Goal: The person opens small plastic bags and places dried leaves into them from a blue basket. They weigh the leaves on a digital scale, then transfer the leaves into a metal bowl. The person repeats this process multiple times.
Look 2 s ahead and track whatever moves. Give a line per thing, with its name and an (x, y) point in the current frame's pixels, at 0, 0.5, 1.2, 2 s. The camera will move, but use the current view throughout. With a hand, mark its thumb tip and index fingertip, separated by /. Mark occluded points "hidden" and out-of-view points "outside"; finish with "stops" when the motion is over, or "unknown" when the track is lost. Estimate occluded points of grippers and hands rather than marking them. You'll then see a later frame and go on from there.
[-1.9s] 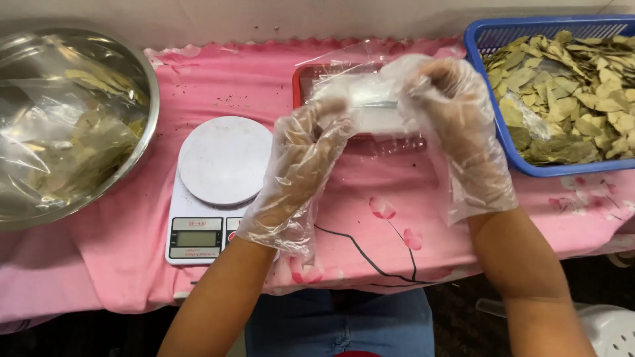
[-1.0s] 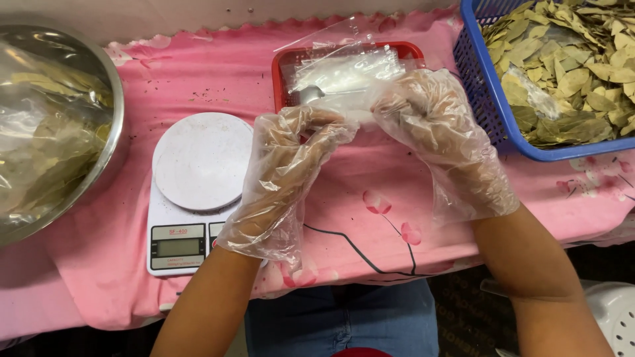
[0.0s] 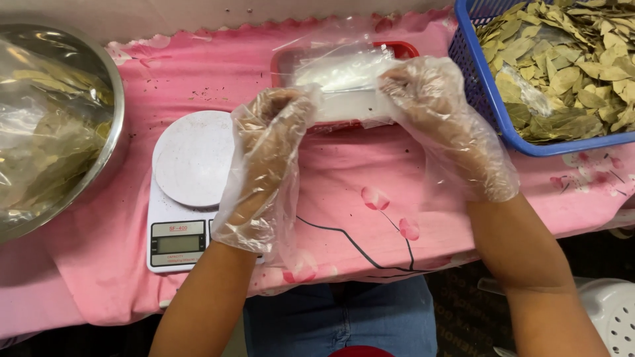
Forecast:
small clear plastic bag: (347, 91) (346, 90) (341, 100) (369, 119)
left hand: (313, 94)/(309, 101) (311, 94)/(302, 90) (314, 103)/(307, 96) (345, 149)/(347, 145)
right hand: (381, 75)/(380, 82) (404, 97)/(413, 106) (401, 112)/(402, 110) (389, 72)/(392, 66)

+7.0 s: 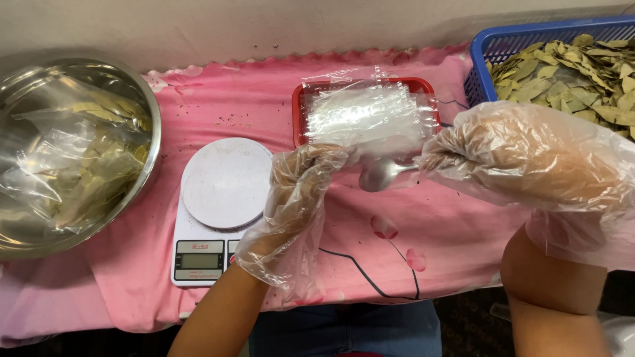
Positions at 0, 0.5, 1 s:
small clear plastic bag: (375, 167) (376, 160) (386, 149)
left hand: (338, 159)/(343, 157) (341, 182)/(343, 148) (336, 180)/(361, 167)

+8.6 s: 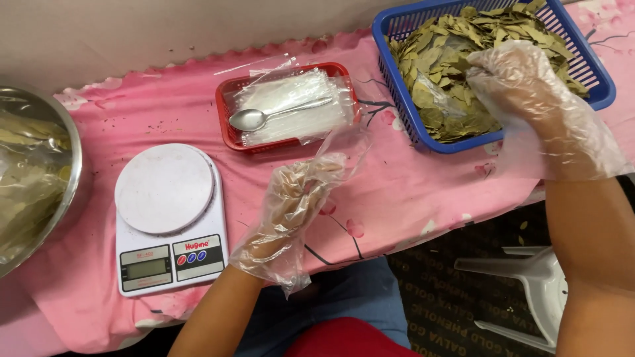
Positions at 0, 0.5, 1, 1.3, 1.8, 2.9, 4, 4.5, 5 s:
small clear plastic bag: (344, 152) (349, 156) (347, 152) (349, 151) (351, 157) (349, 160) (330, 154) (348, 143) (337, 146)
small bunch of dried bay leaves: hidden (493, 61) (469, 54) (373, 113) (337, 150) (357, 170) (339, 164) (359, 160) (348, 160)
left hand: (293, 185)/(316, 181) (328, 194)/(334, 178) (291, 183)/(345, 157) (291, 177)/(341, 179) (308, 169)/(340, 174) (319, 185)/(346, 185) (318, 181)/(336, 178) (300, 170)/(343, 173) (308, 184)/(319, 177)
right hand: (477, 78)/(467, 65) (508, 53)/(509, 37) (490, 70)/(471, 57) (362, 112)/(360, 112) (358, 139)/(342, 121) (383, 111)/(396, 122) (363, 149)/(359, 140) (373, 150)/(368, 145) (422, 119)/(402, 101)

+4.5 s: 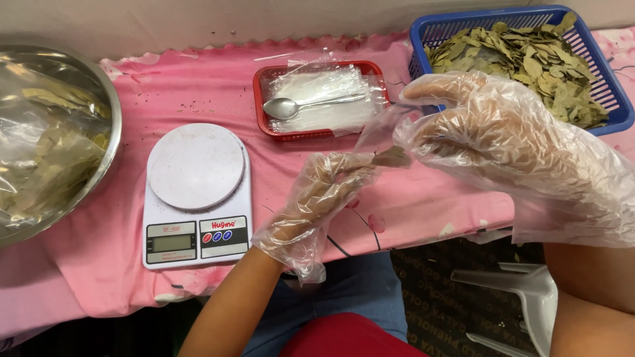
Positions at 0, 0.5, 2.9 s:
small clear plastic bag: (380, 142) (375, 142) (403, 153)
left hand: (329, 164)/(373, 170) (344, 176)/(354, 170) (367, 183)/(376, 159)
right hand: (419, 146)/(414, 141) (475, 120)/(454, 102) (445, 53)/(443, 41)

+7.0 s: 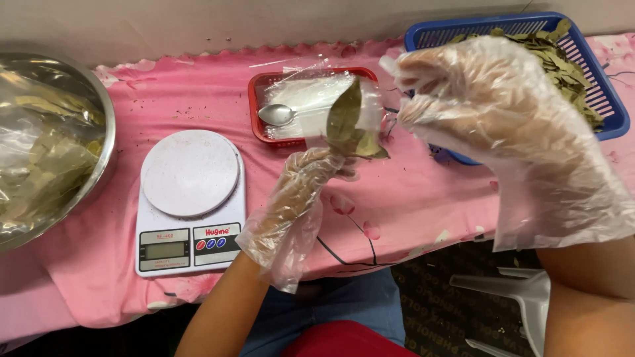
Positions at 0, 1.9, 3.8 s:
small bunch of dried bay leaves: (370, 147) (372, 151) (384, 151)
large dried bay leaf: (344, 116) (353, 135) (363, 134)
left hand: (332, 160)/(347, 156) (298, 156)/(337, 152) (347, 172)/(347, 151)
right hand: (403, 113)/(396, 69) (389, 145)/(370, 104) (438, 74)/(395, 59)

